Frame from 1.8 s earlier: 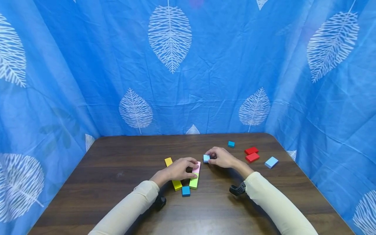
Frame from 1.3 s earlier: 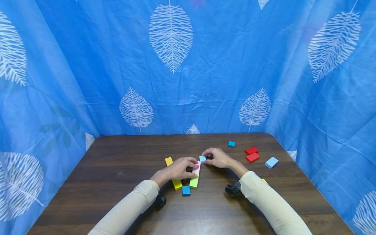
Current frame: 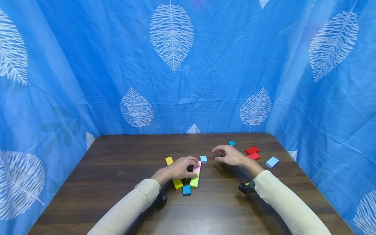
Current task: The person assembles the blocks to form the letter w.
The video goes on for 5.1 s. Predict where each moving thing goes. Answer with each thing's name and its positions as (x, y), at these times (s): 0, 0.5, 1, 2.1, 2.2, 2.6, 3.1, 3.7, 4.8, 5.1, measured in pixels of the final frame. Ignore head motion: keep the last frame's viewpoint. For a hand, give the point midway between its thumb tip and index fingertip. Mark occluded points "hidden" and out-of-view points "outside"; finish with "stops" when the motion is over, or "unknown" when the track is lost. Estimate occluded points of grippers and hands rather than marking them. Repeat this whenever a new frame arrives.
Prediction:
red rectangular block: (254, 157) (254, 157) hidden (253, 158) (253, 159) (250, 160) (237, 160) (229, 161) (213, 163) (213, 165)
right hand: (215, 156) (225, 157) (238, 157) (254, 160) (254, 161) (251, 163) (238, 162) (230, 163) (212, 163) (215, 165)

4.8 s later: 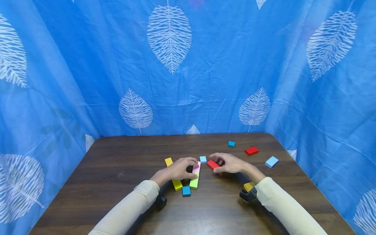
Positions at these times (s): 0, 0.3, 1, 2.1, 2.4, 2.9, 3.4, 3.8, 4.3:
right hand: (213, 164) (216, 166) (215, 168) (217, 164) (224, 159) (239, 149) (248, 150) (253, 153) (252, 153)

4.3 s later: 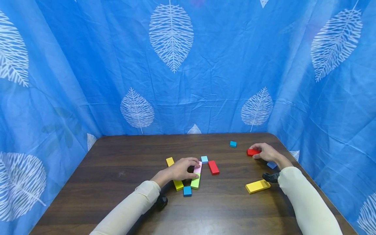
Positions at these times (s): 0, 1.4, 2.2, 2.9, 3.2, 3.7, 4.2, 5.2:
red rectangular block: (253, 152) (234, 160) (226, 177) (221, 184) (220, 182) stops
right hand: (254, 154) (233, 162) (226, 180) (223, 186) (222, 184) stops

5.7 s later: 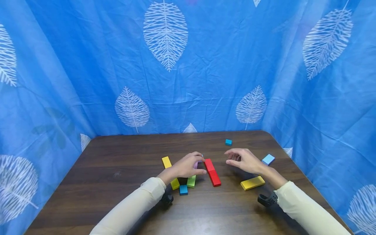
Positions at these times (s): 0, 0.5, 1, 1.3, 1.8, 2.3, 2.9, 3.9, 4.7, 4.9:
small teal square block: (229, 142) (229, 142) (229, 142) (228, 142) (229, 143) (227, 146) (224, 153) (226, 179) (226, 187) (225, 187)
left hand: (207, 168) (215, 173) stops
right hand: (227, 159) (234, 143) (232, 142) (231, 144) (233, 144) (230, 146) (226, 155) (227, 182) (223, 186) (223, 187)

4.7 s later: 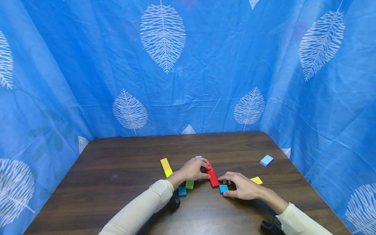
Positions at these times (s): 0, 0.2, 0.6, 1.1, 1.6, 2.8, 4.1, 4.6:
long yellow block: (256, 181) (256, 181) (256, 181) (256, 181) (256, 181) (234, 178) stops
right hand: (221, 188) (221, 188) (221, 189) (222, 189) (237, 186) (234, 181) (233, 176) (237, 169)

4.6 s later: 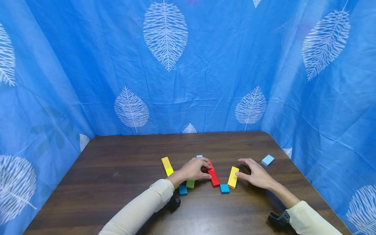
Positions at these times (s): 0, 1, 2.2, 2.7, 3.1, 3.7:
light blue rectangular block: (267, 160) (268, 158) (252, 156) (242, 157) (239, 160) (238, 162)
right hand: (238, 168) (271, 159) (254, 157) (243, 159) (239, 161) (239, 162)

